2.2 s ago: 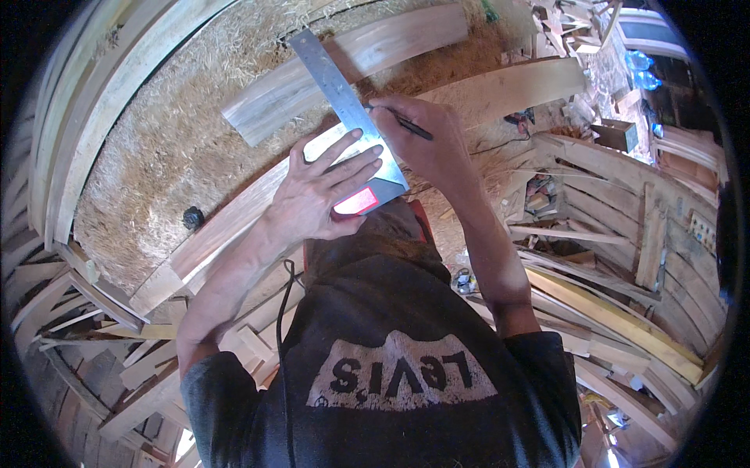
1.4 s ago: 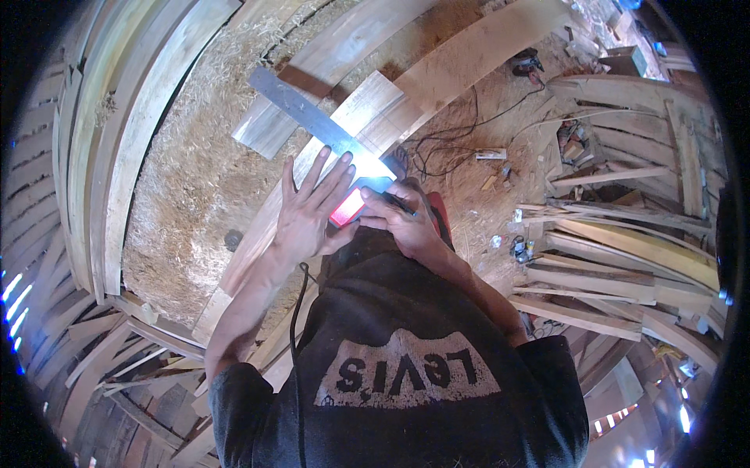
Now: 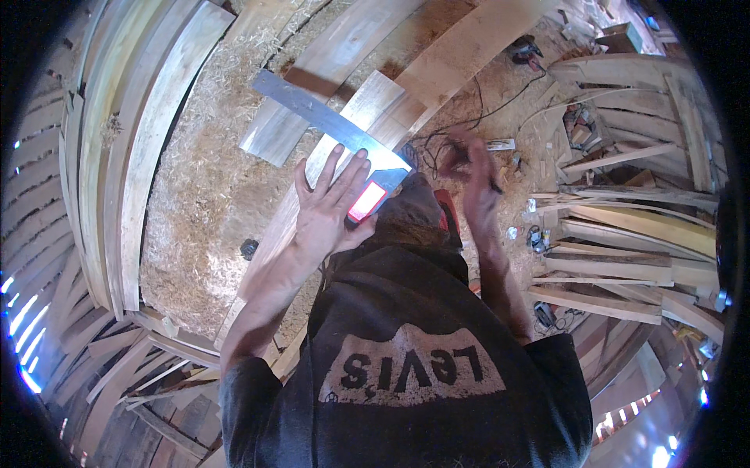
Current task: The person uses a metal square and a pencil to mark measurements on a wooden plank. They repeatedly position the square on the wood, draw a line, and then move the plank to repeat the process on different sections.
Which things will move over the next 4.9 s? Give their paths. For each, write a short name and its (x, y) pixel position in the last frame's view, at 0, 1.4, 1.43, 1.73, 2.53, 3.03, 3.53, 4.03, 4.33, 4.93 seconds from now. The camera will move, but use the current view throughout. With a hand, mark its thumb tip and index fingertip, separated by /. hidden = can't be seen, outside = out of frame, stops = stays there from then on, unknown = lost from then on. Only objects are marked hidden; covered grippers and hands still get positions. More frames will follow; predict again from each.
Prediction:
metal try square with red handle: (349, 135) (336, 137) (336, 142) (338, 138) (341, 135) (338, 129) (341, 128) (345, 133) (516, 51) (234, 245)
black pencil: (487, 178) (404, 196) (401, 199) (401, 195) (403, 191) (390, 125) (381, 118) (423, 189) (562, 123) (240, 159)
left hand: (365, 216)/(364, 163) (365, 221)/(366, 164) (364, 222)/(365, 166) (364, 216)/(366, 161) (365, 213)/(366, 159) (375, 209)/(370, 160) (381, 216)/(374, 161) (375, 221)/(360, 166) (307, 276)/(267, 253) (314, 307)/(271, 303)
right hand: (459, 150)/(447, 135) (381, 188)/(377, 185) (379, 191)/(375, 188) (380, 190)/(379, 188) (381, 186)/(382, 181) (369, 118)/(364, 111) (359, 119)/(363, 115) (402, 181)/(398, 174) (532, 120)/(526, 95) (232, 182)/(234, 167)

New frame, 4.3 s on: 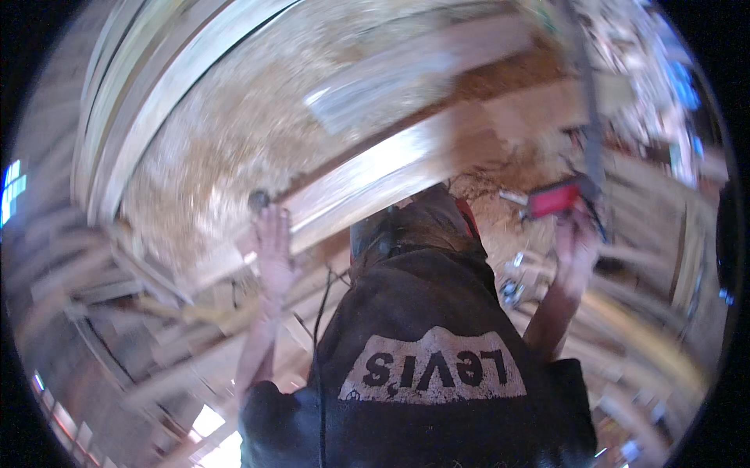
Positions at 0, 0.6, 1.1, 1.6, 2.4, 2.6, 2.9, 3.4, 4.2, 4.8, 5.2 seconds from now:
metal try square with red handle: (589, 146) (262, 191) (297, 234) (297, 235) (298, 237) (308, 240) (302, 234) (298, 231) (300, 226) stops
black pencil: (594, 218) (311, 109) (301, 157) (295, 159) (230, 195) (255, 237) (234, 214) (231, 176) (304, 143) stops
left hand: (309, 248)/(283, 211) (324, 286)/(282, 266) (321, 180)/(268, 170) (311, 176)/(266, 172) (313, 174)/(286, 168) (316, 174)/(300, 167) (308, 175)/(288, 166) (304, 174)/(287, 168) (302, 176)/(277, 173) stops
right hand: (573, 204)/(578, 182) (291, 127)/(296, 113) (288, 176)/(287, 167) (280, 180)/(286, 165) (235, 214)/(244, 206) (263, 252)/(262, 241) (246, 232)/(243, 218) (233, 192)/(232, 181) (310, 162)/(294, 161) stops

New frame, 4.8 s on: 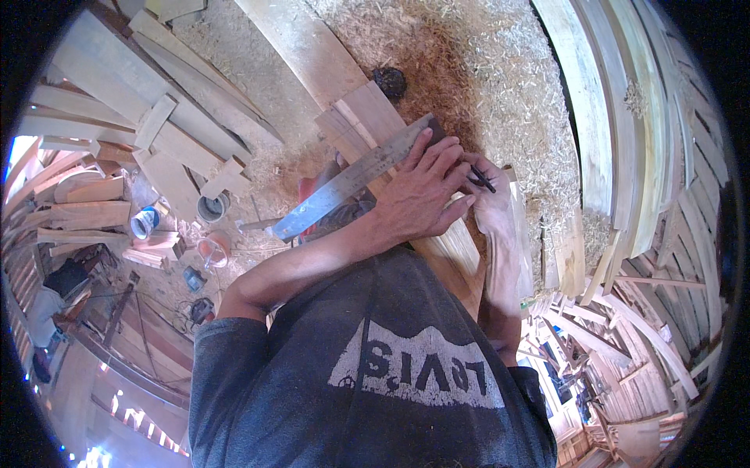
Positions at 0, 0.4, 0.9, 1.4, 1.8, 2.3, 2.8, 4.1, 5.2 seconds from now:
metal try square with red handle: (377, 161) (376, 163) (372, 166) (368, 168) (379, 161) (358, 146) (356, 145) (350, 152) (416, 102)
black pencil: (480, 177) (481, 175) (428, 113) (384, 124) (529, 117) (467, 157) (466, 154) (378, 90) hidden
short pinkish wooden plank: (459, 239) (459, 239) (459, 239) (459, 239) (459, 239) (459, 239) (459, 239) (459, 239) (437, 192)
left hand: (468, 202)/(465, 167) (468, 202)/(467, 166) (471, 202)/(468, 171) (465, 206)/(466, 172) (469, 198)/(467, 170) (462, 175)/(457, 150) (461, 173)/(455, 146) (461, 176)/(456, 139) (448, 259)/(461, 236)
right hand: (456, 179)/(456, 158) (459, 178)/(457, 159) (411, 118)/(410, 118) (369, 129)/(383, 114) (489, 115)/(483, 100) (450, 165)/(446, 139) (450, 155)/(444, 135) (373, 91)/(377, 82) (492, 152)/(495, 131)

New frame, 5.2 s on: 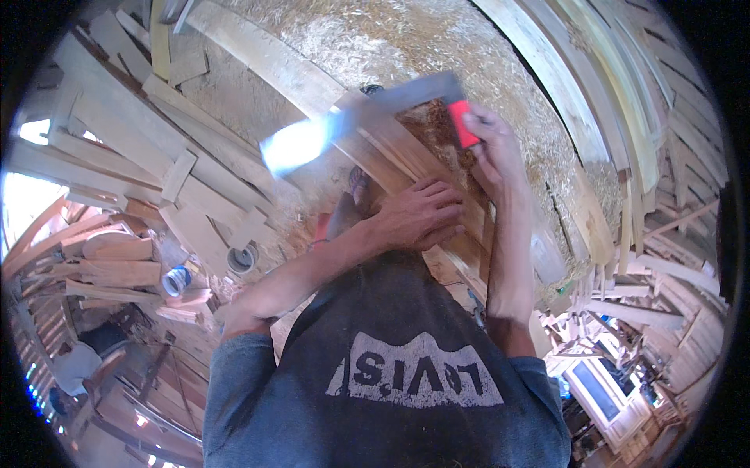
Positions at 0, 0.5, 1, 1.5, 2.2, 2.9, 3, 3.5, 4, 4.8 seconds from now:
metal try square with red handle: (393, 101) (603, 355) (515, 405) hidden hidden (579, 362) (559, 389) (487, 415) (457, 408) (478, 340)
black pencil: hidden (575, 344) (508, 394) (507, 317) (585, 293) hidden hidden hidden hidden hidden
short wooden plank with grey grain: (393, 181) (393, 181) (393, 181) (458, 239) (526, 162) (499, 87) (508, 90) stops
short pinkish wooden plank: (431, 170) (446, 172) (454, 198) (428, 203) (428, 203) (428, 203) (428, 203) (454, 204) (449, 189) (437, 194)
left hand: (459, 228)/(465, 203) (489, 178)/(472, 165) (477, 184)/(479, 163) (319, 97)/(304, 93) outside/(337, 23) (443, 55)/(442, 21) (444, 144)/(474, 107) (447, 221)/(483, 191) (432, 249)/(481, 219) (396, 141)/(386, 103)
right hand: (466, 122)/(465, 106) (548, 375)/(568, 364) (494, 397)/(498, 392) (500, 291)/(507, 298) (580, 262)/(579, 272) (568, 349)/(563, 344) (544, 392)/(538, 381) (474, 421)/(472, 407) (447, 412)/(443, 400) (479, 341)/(480, 332)

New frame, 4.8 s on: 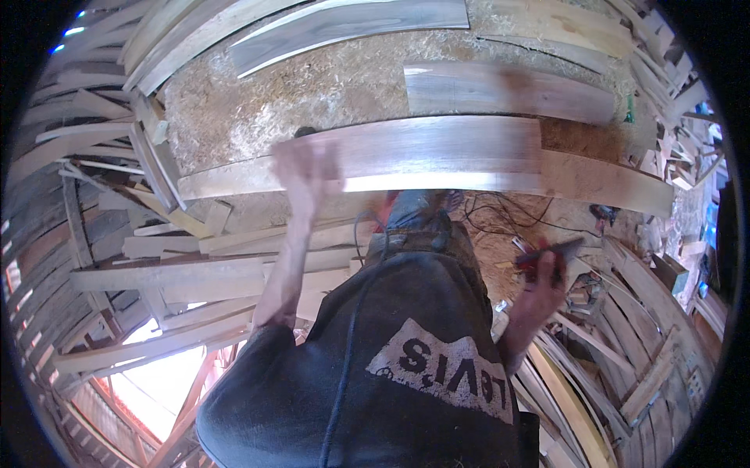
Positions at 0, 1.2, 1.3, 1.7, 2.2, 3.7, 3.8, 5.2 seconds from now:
metal try square with red handle: (553, 253) (506, 150) (505, 150) (503, 151) (503, 150) (474, 154) (476, 152) (481, 150)
black pencil: hidden (551, 162) (545, 163) (529, 164) (530, 160) (514, 167) (511, 166) (504, 157)
short pinkish wooden plank: (416, 150) (436, 146) stops
left hand: (330, 157)/(302, 141) (479, 127)/(473, 117) (478, 128)/(473, 118) (474, 128)/(469, 118) (474, 126)/(468, 116) (444, 128)/(439, 119) (446, 128)/(441, 119) (453, 125)/(448, 117)
right hand: (552, 254)/(553, 241) (550, 153)/(546, 144) (539, 152)/(538, 142) (523, 154)/(525, 139) (521, 152)/(523, 136) (511, 164)/(513, 143) (508, 163)/(511, 142) (499, 152)/(502, 131)

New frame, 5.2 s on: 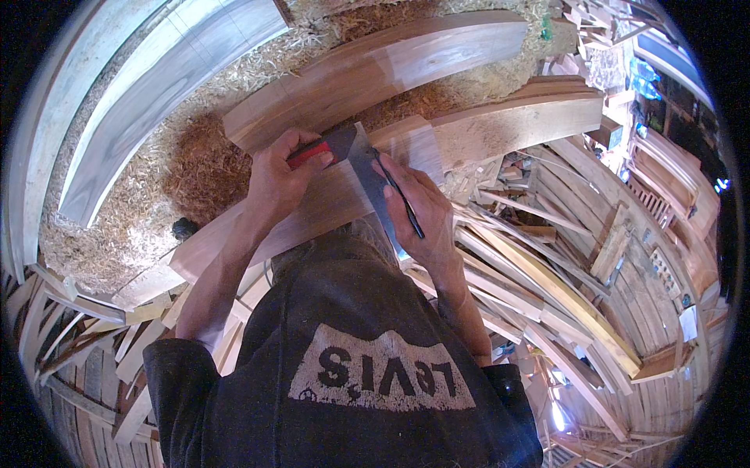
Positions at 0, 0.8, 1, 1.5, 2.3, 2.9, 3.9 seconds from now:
metal try square with red handle: (368, 173) (366, 176) (366, 178) (365, 178) (318, 144) (215, 291) (218, 258)
black pencil: (400, 195) (435, 155) (417, 192) (402, 196) (548, 188) (262, 216) (233, 192)
short pinkish wooden plank: (314, 205) (314, 205) (314, 205) (314, 205) (314, 205) (274, 239) (251, 237)
left hand: (325, 158)/(314, 143) (320, 159)/(310, 143) (318, 161)/(309, 146) (320, 160)/(309, 146) (252, 158)/(251, 146) (275, 295)/(251, 255) (238, 212)/(208, 205)
right hand: (392, 189)/(388, 157) (407, 141)/(402, 120) (402, 177)/(395, 155) (387, 181)/(382, 158) (546, 158)/(529, 117) (237, 239)/(232, 229) (229, 207)/(224, 201)

